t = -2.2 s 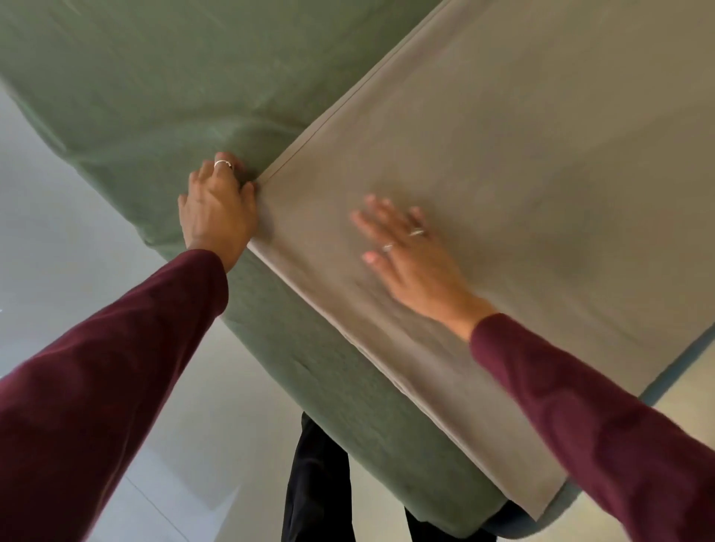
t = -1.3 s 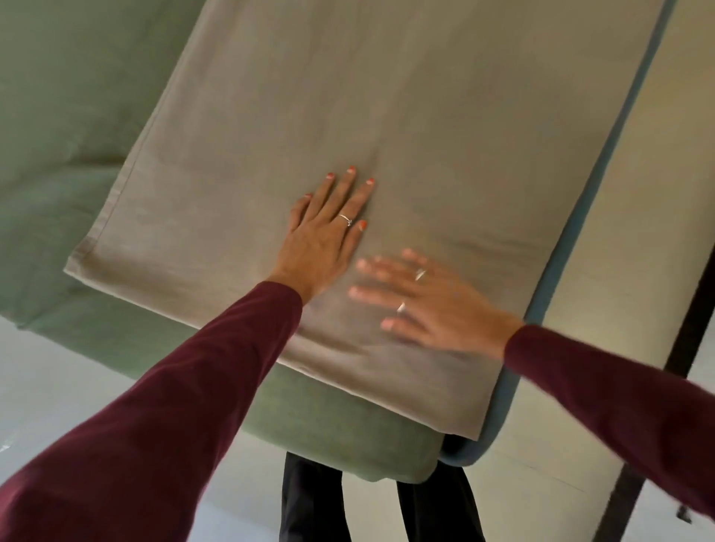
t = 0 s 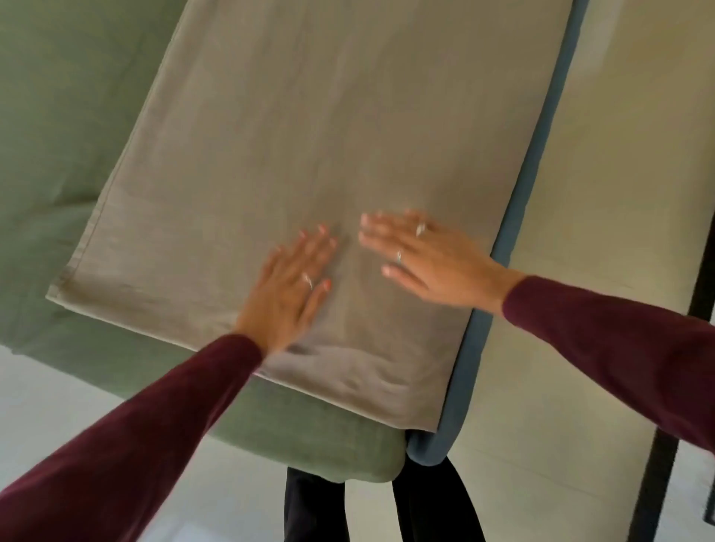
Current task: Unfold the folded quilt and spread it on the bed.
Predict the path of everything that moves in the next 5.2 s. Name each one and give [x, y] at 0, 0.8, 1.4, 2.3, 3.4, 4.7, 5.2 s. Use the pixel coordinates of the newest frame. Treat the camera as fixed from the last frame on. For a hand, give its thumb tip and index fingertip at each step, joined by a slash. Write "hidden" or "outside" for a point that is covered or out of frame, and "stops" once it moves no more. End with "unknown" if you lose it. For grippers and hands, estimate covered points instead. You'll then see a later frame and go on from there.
left hand: [326, 276]/[331, 236] [354, 185]/[315, 156] [352, 188]/[312, 157] [355, 179]/[310, 155] [282, 176]/[237, 173] [233, 123]/[153, 105] [250, 212]/[210, 214]
right hand: [385, 264]/[367, 229] [386, 212]/[390, 158] [381, 214]/[389, 179] [385, 214]/[385, 167] [267, 50]/[242, 26] [257, 84]/[217, 65] [435, 194]/[401, 218]

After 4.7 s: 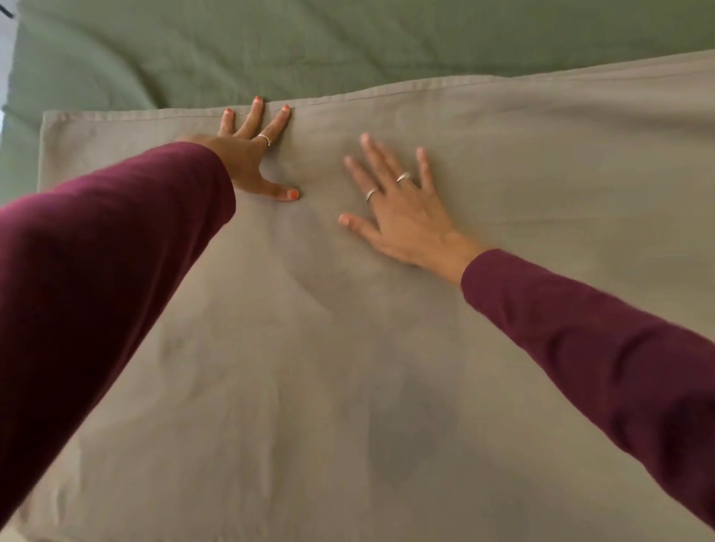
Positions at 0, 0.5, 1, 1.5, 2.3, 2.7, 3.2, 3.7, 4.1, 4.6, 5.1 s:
beige folded quilt: [458, 313] [458, 313] [458, 313] [458, 313] [336, 249] [357, 238] [365, 249] [380, 251] [446, 288] stops
left hand: [300, 202]/[287, 109] [192, 273]/[174, 233] [91, 340]/[75, 304] [57, 372]/[46, 333] outside/[11, 367] [23, 346]/[31, 344] [26, 343]/[35, 349] [25, 345]/[34, 345] [42, 311]/[15, 288] [234, 248]/[192, 215] [417, 170]/[400, 125]
right hand: [342, 215]/[353, 157] [285, 481]/[246, 447] [165, 470]/[158, 403] [185, 328]/[201, 269] [90, 363]/[93, 300] [100, 367]/[100, 312] [43, 491]/[48, 425] [95, 529]/[80, 471] [180, 335]/[202, 291] [526, 241]/[563, 212] [472, 177]/[476, 140]

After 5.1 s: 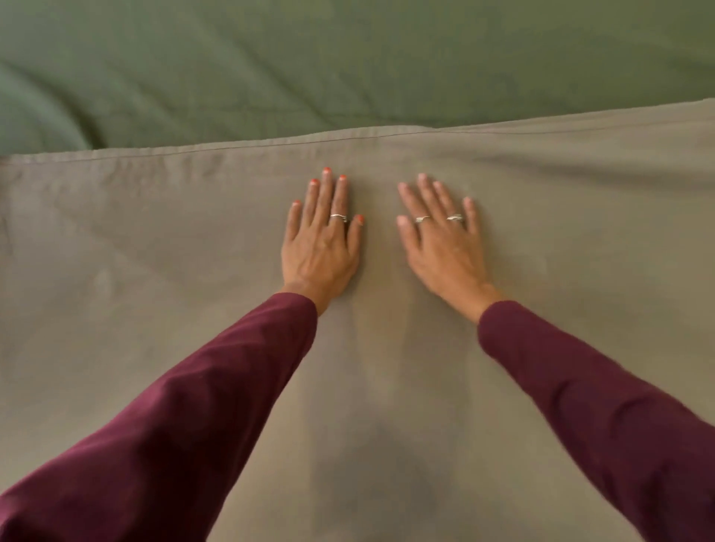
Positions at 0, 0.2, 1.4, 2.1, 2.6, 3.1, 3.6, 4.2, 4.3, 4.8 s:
beige folded quilt: [402, 324] [402, 324] [449, 333] [452, 329] [443, 318] [420, 316] stops
left hand: [353, 214]/[336, 172] [430, 202]/[415, 161] [421, 193]/[409, 154] [420, 195]/[409, 154] [418, 197]/[407, 156] [421, 196]/[409, 157] [442, 302]/[441, 257] outside outside [265, 411]/[261, 361]
right hand: [405, 220]/[408, 185] [501, 208]/[503, 173] [487, 133]/[475, 119] [490, 126]/[511, 127] [550, 84]/[573, 116] [552, 82]/[561, 90] [561, 246]/[570, 210] [343, 464]/[329, 405] outside/[324, 491] [285, 504]/[276, 434]

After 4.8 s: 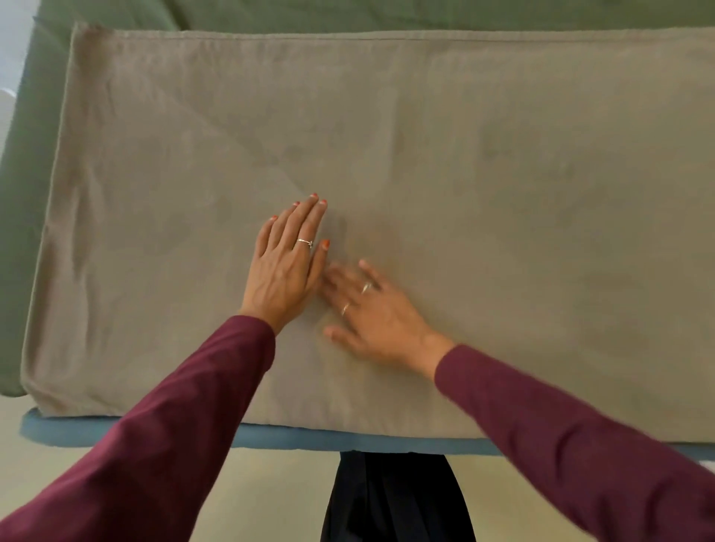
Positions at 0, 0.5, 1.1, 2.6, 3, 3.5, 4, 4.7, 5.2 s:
left hand: [320, 240]/[318, 205] [349, 178]/[332, 141] [298, 178]/[280, 146] [182, 318]/[165, 286] [69, 341]/[34, 332] [501, 271]/[485, 230] [552, 274]/[526, 240] [616, 260]/[590, 226] [590, 173]/[563, 142]
right hand: [326, 325]/[320, 280] [553, 168]/[568, 146] [381, 157]/[387, 127] [425, 298]/[433, 261] [586, 314]/[596, 281] [608, 293]/[606, 258] [674, 349]/[666, 309] outside outside

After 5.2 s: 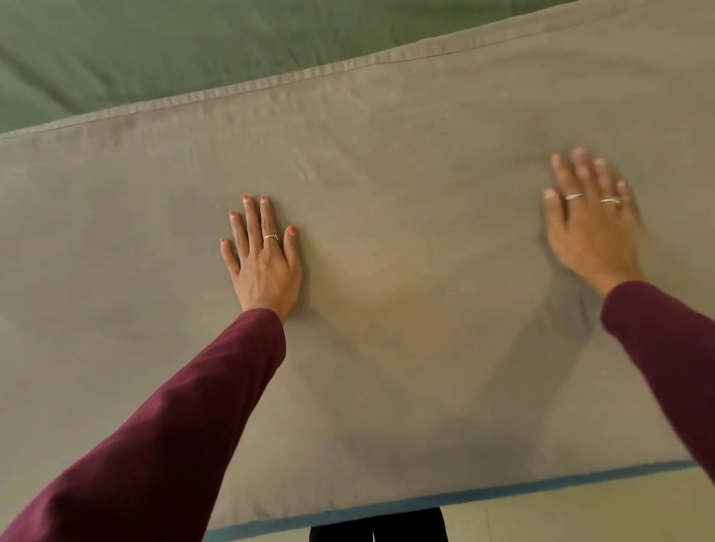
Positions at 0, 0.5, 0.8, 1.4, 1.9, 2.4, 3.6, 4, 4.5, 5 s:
beige folded quilt: [335, 285] [335, 285] [335, 285] [335, 285] [335, 285] [335, 285] [335, 285] [335, 285] [335, 285] [430, 251]
left hand: [286, 229]/[258, 200] [284, 232]/[259, 202] [284, 230]/[260, 201] [396, 151]/[364, 126] [544, 121]/[525, 83] [541, 122]/[527, 83] [474, 327]/[455, 284] [525, 393]/[506, 350] [611, 426]/[571, 376] outside
right hand: [551, 196]/[558, 162] [315, 210]/[319, 175] [420, 157]/[415, 123] [505, 121]/[501, 88] [667, 40]/[669, 7] [590, 168]/[586, 134] outside [619, 379]/[602, 332] outside outside

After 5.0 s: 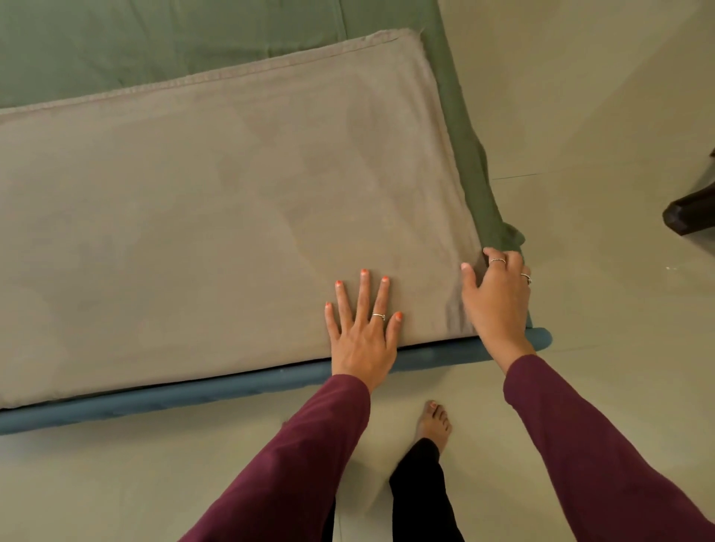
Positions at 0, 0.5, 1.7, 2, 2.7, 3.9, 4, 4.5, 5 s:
beige folded quilt: [223, 224] [216, 223] [186, 222] [193, 211] [218, 197] [236, 189] stops
left hand: [396, 314]/[380, 276] [461, 295]/[445, 255] [491, 272]/[475, 245] [438, 183]/[421, 157] [392, 154]/[370, 130] [346, 234]/[307, 231] [342, 251]/[301, 252] [406, 259]/[369, 258] [391, 253]/[354, 246]
right hand: [468, 264]/[490, 250] [481, 266]/[492, 282] [447, 142]/[455, 155] [436, 117]/[446, 138] [413, 61]/[425, 75] [349, 49]/[350, 47] [317, 133]/[304, 122] [380, 233]/[348, 239] [375, 203]/[342, 195]

